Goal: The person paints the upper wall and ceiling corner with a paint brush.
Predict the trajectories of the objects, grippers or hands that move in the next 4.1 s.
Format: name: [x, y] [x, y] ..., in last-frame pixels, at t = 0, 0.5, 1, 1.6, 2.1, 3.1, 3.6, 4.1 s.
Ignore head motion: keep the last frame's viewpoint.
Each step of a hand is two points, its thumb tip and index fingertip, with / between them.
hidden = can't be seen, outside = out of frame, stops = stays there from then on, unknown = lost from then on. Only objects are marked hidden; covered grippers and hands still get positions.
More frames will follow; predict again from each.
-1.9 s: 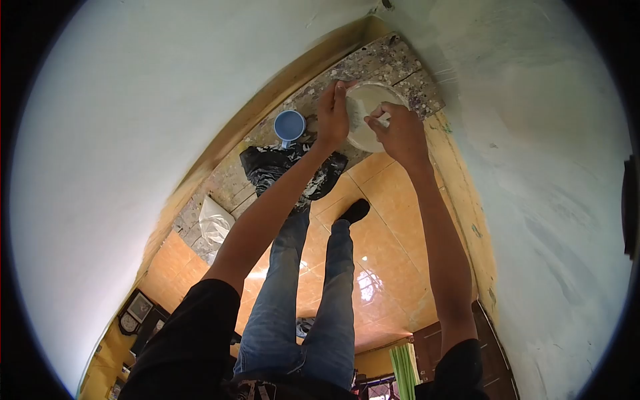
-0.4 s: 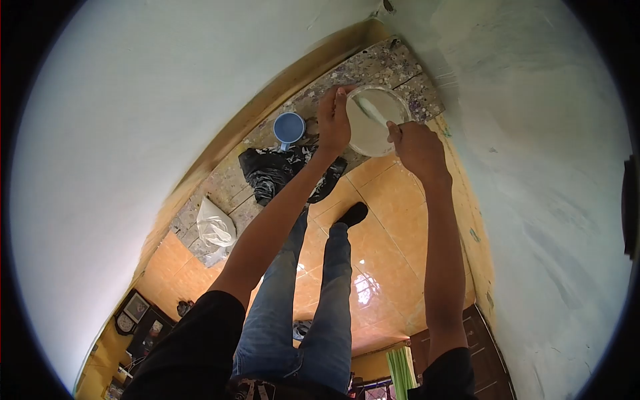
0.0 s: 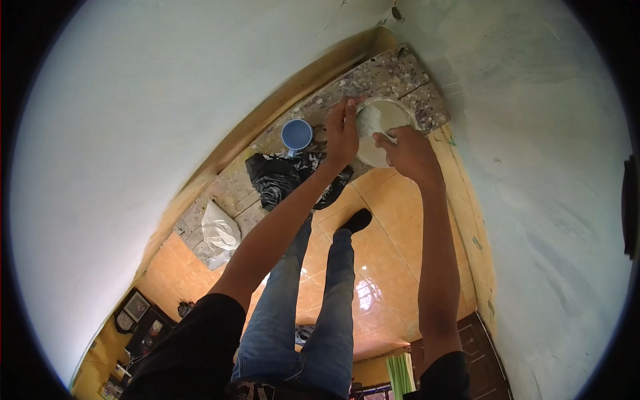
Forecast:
wide paint brush with green and yellow bristles: [374, 125] [375, 123] [394, 143] [427, 272] [453, 380] hidden hidden hidden
left hand: [349, 101]/[361, 100] [349, 101]/[361, 98] [356, 101]/[365, 98] [321, 240]/[322, 231] [398, 327]/[404, 310] [527, 337]/[528, 325] [573, 340]/[575, 332] [571, 349]/[571, 337]
right hand: [375, 134]/[386, 146] [376, 135]/[382, 149] [395, 167]/[390, 174] [409, 310]/[395, 308] [434, 391]/[423, 385] unknown

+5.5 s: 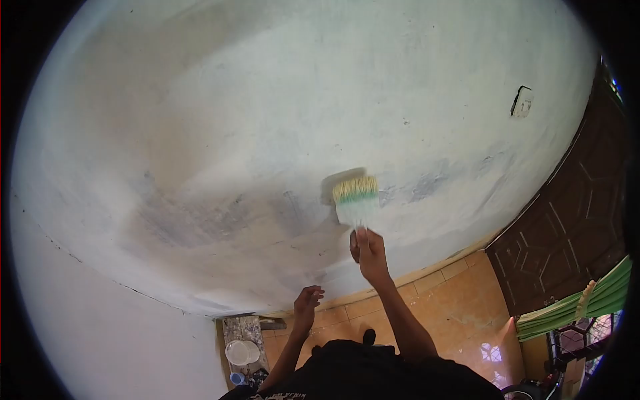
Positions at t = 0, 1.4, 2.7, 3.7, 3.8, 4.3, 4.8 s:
wide paint brush with green and yellow bristles: [357, 204] [380, 236] [392, 198] [406, 189] [397, 215] [404, 207] [400, 213]
left hand: [317, 292]/[319, 288] [345, 275]/[346, 272] [352, 271]/[353, 268] [354, 275]/[355, 272] [354, 275]/[355, 272] [353, 274]/[354, 270] [358, 270]/[360, 266]
right hand: [361, 230]/[358, 252] [385, 249]/[383, 265] [399, 218]/[397, 237] [411, 215]/[405, 233] [401, 231]/[399, 248] [407, 226]/[404, 242] [403, 230]/[400, 247]

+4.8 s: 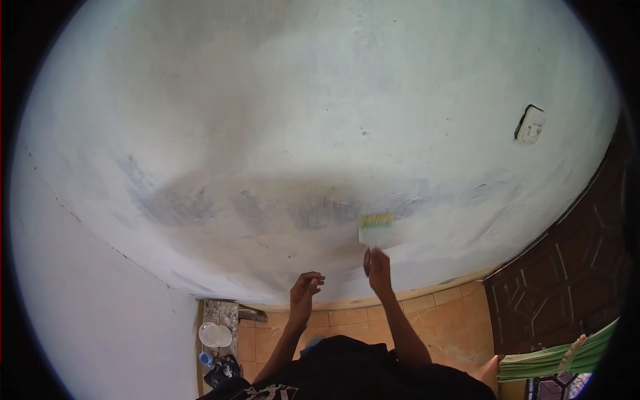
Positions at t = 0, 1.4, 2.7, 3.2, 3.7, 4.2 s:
wide paint brush with green and yellow bristles: [375, 230] [383, 213] [338, 253] [321, 257] [309, 259] [328, 259]
right hand: [373, 249]/[368, 266] [373, 240]/[360, 254] [342, 265]/[340, 282] [325, 269]/[324, 285] [313, 272]/[310, 289] [333, 273]/[329, 291]

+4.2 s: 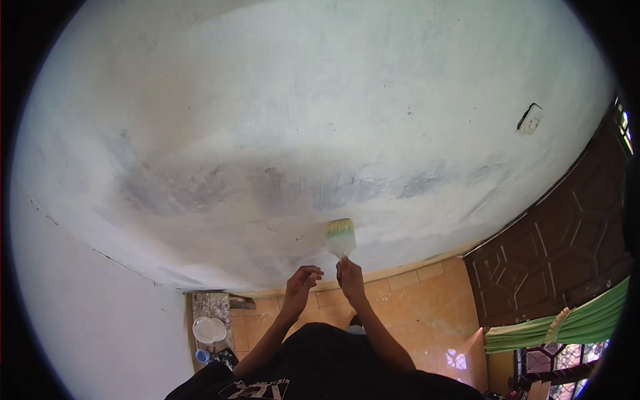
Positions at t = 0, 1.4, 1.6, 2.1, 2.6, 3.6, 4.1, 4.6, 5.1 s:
wide paint brush with green and yellow bristles: [341, 239] [408, 196] [390, 222] [392, 219] [391, 220] [409, 209] [405, 215] [402, 220] [402, 230]
left hand: [315, 273]/[319, 270] [377, 257]/[378, 254] [382, 256]/[382, 252] [382, 257]/[381, 254] [378, 264]/[379, 261] [380, 263]/[381, 261] [384, 257]/[385, 254] [384, 249]/[383, 246] [384, 247]/[382, 241]
right hand: [348, 253]/[343, 272] [411, 214]/[404, 231] [398, 235]/[395, 251] [399, 232]/[396, 248] [397, 233]/[392, 251] [414, 225]/[404, 243] [409, 230]/[403, 247] [408, 234]/[404, 251] [407, 243]/[404, 260]

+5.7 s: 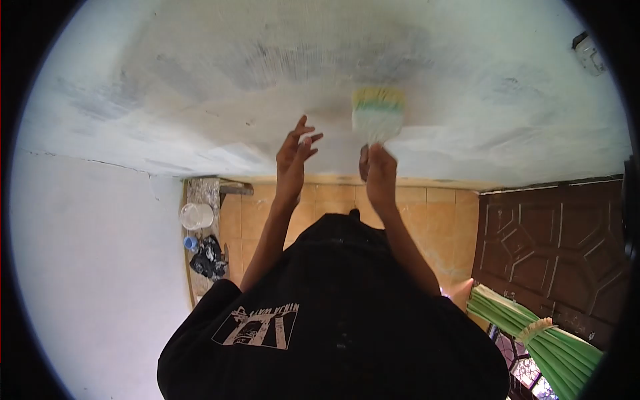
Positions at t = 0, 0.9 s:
left hand: [309, 138]/[314, 129] [330, 151]/[336, 141]

